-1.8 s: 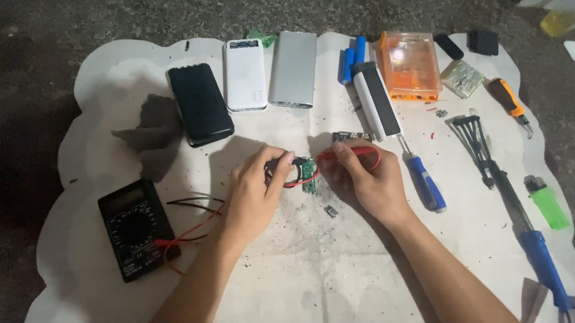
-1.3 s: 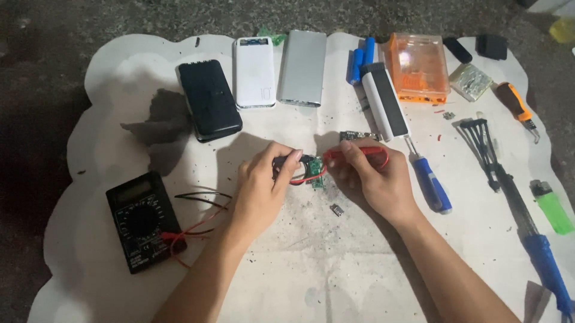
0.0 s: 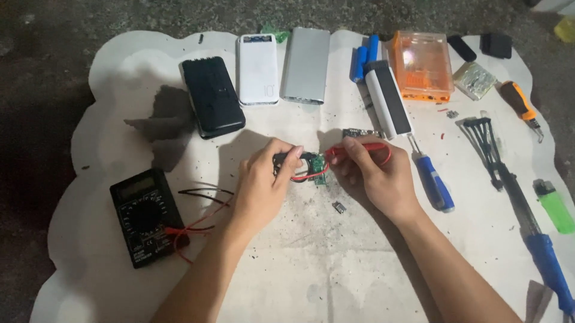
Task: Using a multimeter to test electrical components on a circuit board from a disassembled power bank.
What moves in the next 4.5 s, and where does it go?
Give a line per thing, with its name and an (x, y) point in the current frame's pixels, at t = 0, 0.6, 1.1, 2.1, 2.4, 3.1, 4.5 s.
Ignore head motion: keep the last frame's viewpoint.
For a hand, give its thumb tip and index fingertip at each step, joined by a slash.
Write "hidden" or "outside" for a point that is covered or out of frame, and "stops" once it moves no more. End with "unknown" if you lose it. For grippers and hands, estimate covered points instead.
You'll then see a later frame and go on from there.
black multimeter probe: (291, 157) (291, 158) (293, 160) (292, 171) (291, 169) (292, 173) (301, 183)
red multimeter probe: (355, 150) (355, 150) (357, 150) (355, 165) (352, 166) (350, 160) (348, 156)
left hand: (302, 152)/(298, 159) (299, 153)/(295, 159) (303, 155)/(298, 160) (302, 158)/(295, 175) (301, 161)/(296, 173) (299, 168)/(296, 176) (312, 184)/(309, 184)
right hand: (347, 143)/(337, 150) (345, 142)/(335, 154) (348, 141)/(338, 157) (342, 154)/(332, 172) (338, 159)/(333, 175) (338, 153)/(333, 172) (340, 146)/(334, 166)

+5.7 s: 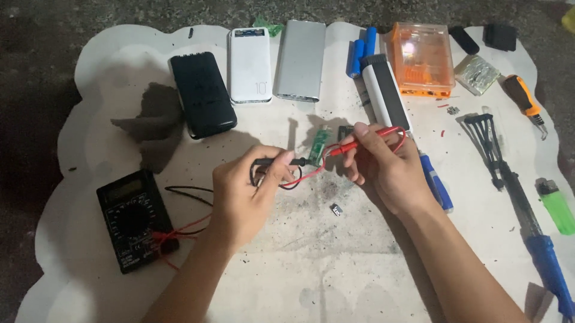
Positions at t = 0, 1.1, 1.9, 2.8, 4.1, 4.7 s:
black multimeter probe: (281, 162) (273, 152) (270, 148) (260, 141) (259, 144) (266, 151)
red multimeter probe: (361, 142) (356, 152) (347, 169) (360, 150) (363, 143) (360, 149)
small green circuit board: (319, 145) (307, 151) (305, 152) (306, 148) (307, 145) (306, 155)
left hand: (292, 156)/(291, 164) (283, 145)/(282, 153) (279, 142)/(278, 147) (258, 129)/(269, 139) (257, 132)/(266, 143) (271, 139)/(274, 153)
right hand: (358, 125)/(341, 142) (348, 140)/(340, 154) (327, 167)/(325, 162) (346, 143)/(335, 147) (349, 142)/(355, 151) (342, 142)/(349, 168)

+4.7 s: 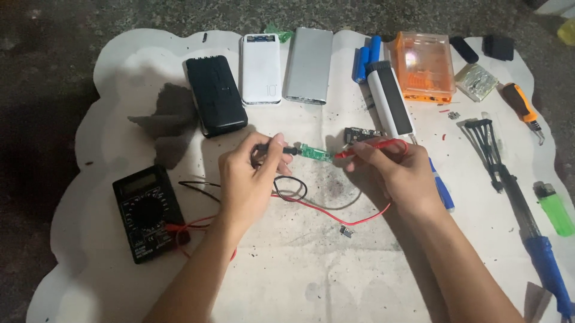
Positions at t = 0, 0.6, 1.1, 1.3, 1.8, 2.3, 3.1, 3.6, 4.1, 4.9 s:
black multimeter probe: (277, 149) (280, 158) (296, 158) (294, 157) (299, 159) (306, 161) (296, 152) (290, 149) (294, 153) (296, 153)
left hand: (282, 138)/(284, 151) (287, 143)/(283, 162) (305, 148)/(300, 161) (301, 147)/(297, 160) (304, 149)/(300, 163) (316, 156)/(310, 162) (302, 141)/(306, 153) (291, 136)/(298, 149) (299, 142)/(302, 155) (300, 143)/(303, 155)
right hand: (349, 142)/(356, 167) (351, 144)/(359, 150) (353, 147)/(352, 145) (357, 147)/(354, 149) (353, 142)/(351, 148) (346, 154)/(344, 154) (354, 147)/(346, 156) (357, 142)/(348, 151) (357, 145)/(348, 150) (350, 147)/(342, 151)

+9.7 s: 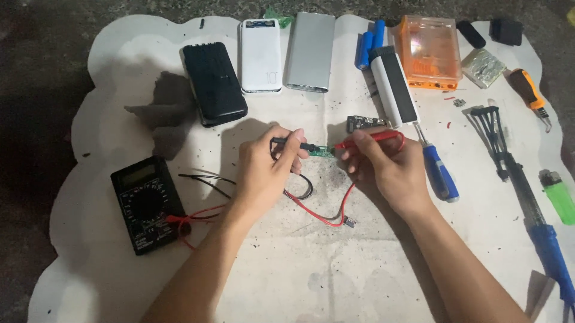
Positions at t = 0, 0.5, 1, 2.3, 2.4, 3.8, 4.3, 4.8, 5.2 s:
red multimeter probe: (367, 140) (369, 140) (369, 141) (364, 144) (365, 143) (363, 143) (358, 145) stops
right hand: (356, 134)/(345, 144) (362, 135)/(350, 145) (358, 136)/(347, 149) (355, 136)/(343, 145) (355, 135)/(344, 143) (352, 136)/(343, 144) (343, 140)/(338, 143) stops

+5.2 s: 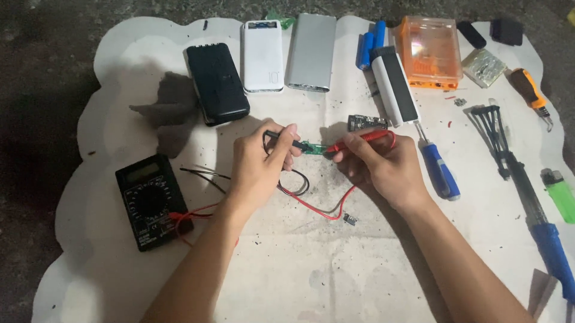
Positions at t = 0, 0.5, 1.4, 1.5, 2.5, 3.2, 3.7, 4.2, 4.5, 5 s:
left hand: (293, 127)/(295, 143) (278, 117)/(285, 138) (282, 121)/(288, 140) (282, 121)/(287, 140) (291, 126)/(295, 143) (291, 127)/(294, 144) (290, 127)/(293, 143) (289, 126)/(292, 142) (294, 128)/(295, 142) (328, 142)/(317, 142)

